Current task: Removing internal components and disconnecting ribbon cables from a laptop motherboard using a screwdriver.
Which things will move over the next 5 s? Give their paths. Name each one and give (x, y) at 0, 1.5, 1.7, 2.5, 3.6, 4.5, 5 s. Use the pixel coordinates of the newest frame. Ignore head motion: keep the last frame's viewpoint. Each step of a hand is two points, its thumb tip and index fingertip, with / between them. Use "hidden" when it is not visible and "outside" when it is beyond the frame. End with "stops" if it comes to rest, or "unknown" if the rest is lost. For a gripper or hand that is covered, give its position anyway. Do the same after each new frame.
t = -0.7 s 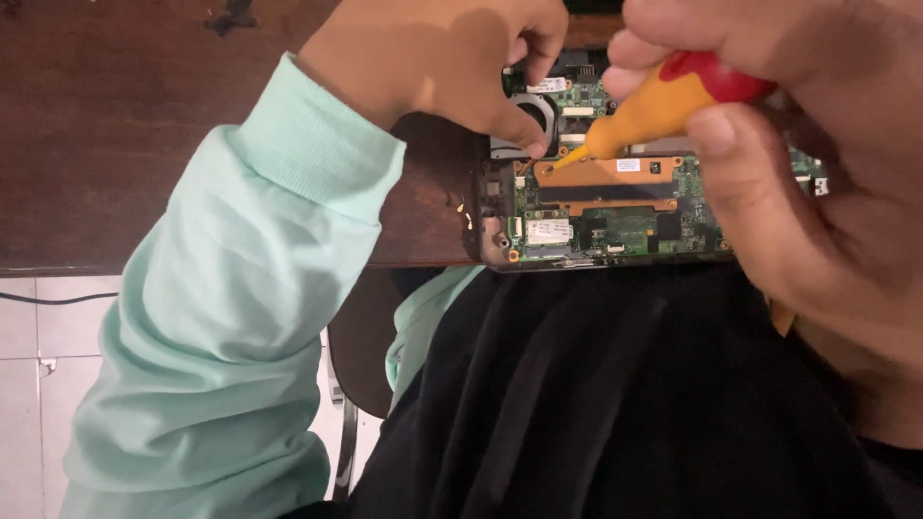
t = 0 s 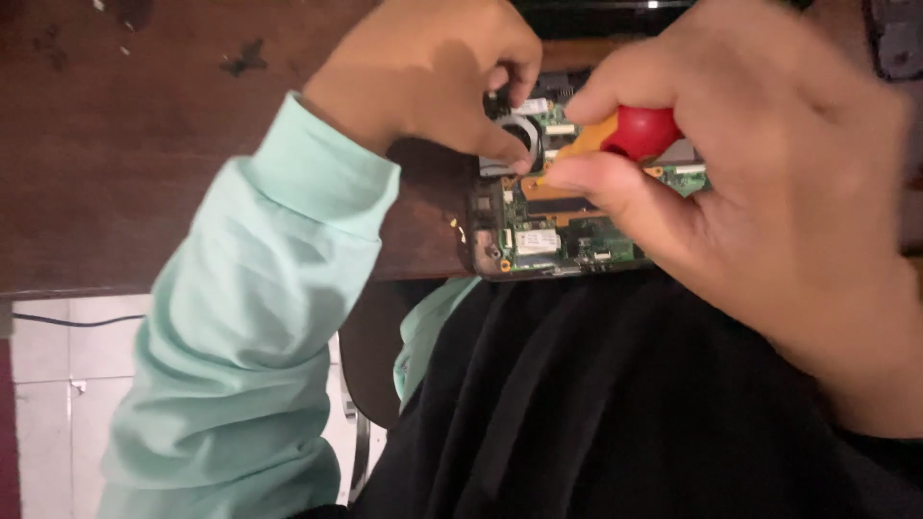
yellow screwdriver with red cap: hidden (835, 133) (858, 135) outside outside outside (824, 181)
tiny dark screw: hidden hidden hidden outside outside (722, 175) (638, 218)
left hand: (517, 168)/(505, 105) (115, 69)/(124, 68) (122, 60)/(130, 56) outside outside (700, 176)/(729, 93) (616, 220)/(626, 172)

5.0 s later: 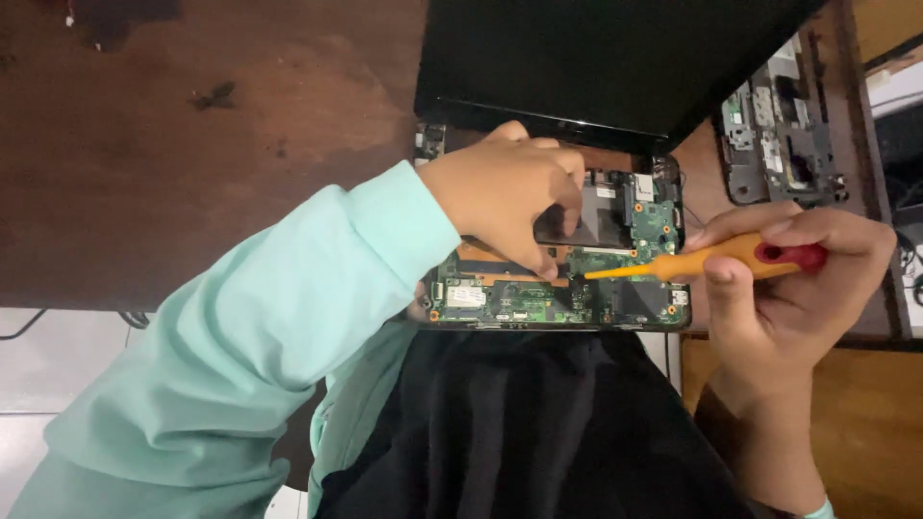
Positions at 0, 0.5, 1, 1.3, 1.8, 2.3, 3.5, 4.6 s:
yellow screwdriver with red cap: (707, 264) (691, 261) (684, 261) (676, 259) (661, 266) (677, 256) (663, 272) (659, 272)
right hand: (715, 262)/(785, 234) (693, 250)/(766, 234) (677, 257)/(751, 235) (684, 262)/(731, 233) (683, 267)/(698, 260) (726, 263)/(691, 213) (665, 262)/(686, 236) (687, 254)/(688, 254)

